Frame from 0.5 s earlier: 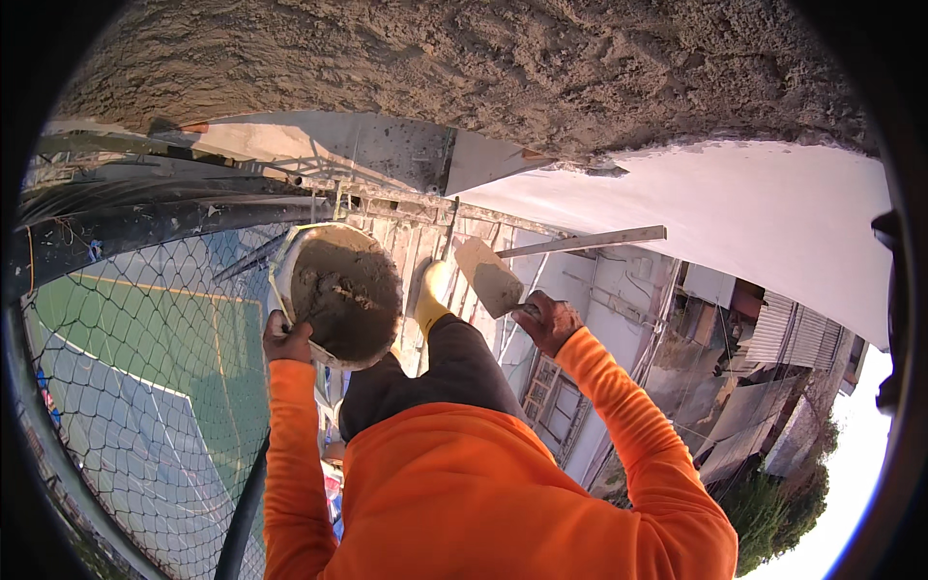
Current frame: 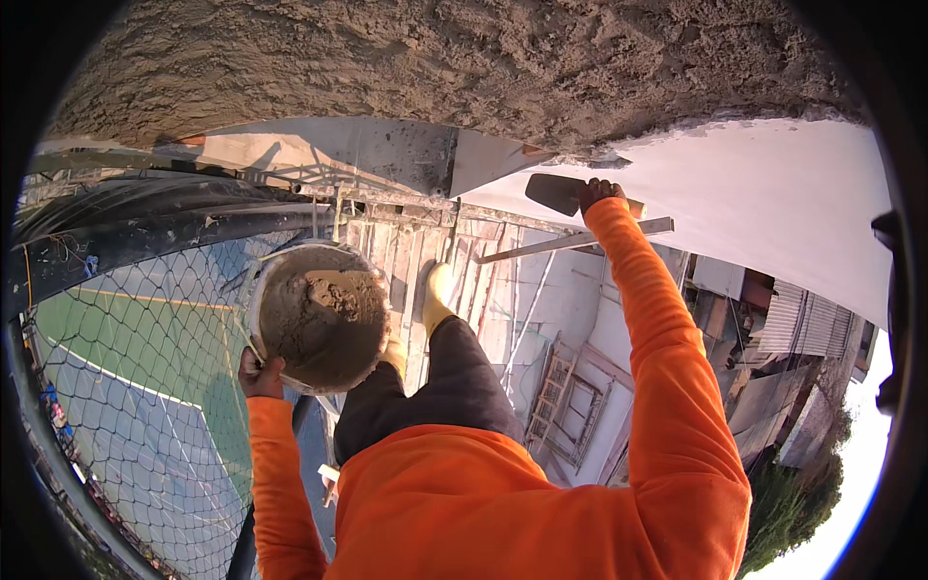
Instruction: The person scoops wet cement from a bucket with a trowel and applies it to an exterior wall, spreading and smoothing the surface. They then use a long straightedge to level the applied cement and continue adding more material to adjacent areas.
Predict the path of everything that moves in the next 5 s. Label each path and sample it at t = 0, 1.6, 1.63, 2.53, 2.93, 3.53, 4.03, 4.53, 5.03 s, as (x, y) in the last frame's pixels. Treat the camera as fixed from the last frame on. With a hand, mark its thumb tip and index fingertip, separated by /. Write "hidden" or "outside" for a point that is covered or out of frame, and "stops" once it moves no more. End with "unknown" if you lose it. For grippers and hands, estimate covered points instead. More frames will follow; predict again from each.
white cement bucket: (319, 318) (323, 326) (324, 324) (290, 338) (281, 340) (323, 352) (320, 328) (309, 348) (295, 331)
metal trowel: (566, 196) (454, 282) (441, 295) (317, 310) (498, 265) (546, 154) (511, 142) (471, 130) (428, 180)
left hand: (276, 359)/(267, 344) (287, 366)/(277, 364) (287, 363)/(277, 361) (232, 344)/(229, 330) (250, 368)/(244, 357) (291, 390)/(284, 382) (293, 375)/(286, 369) (284, 391)/(276, 394) (268, 375)/(260, 377)
right hand: (581, 198)/(585, 191) (508, 297)/(511, 281) (497, 327)/(497, 308) (361, 334)/(360, 311) (526, 287)/(525, 257) (555, 145)/(561, 143) (527, 133)/(534, 130) (500, 134)/(508, 117) (492, 205)/(506, 166)

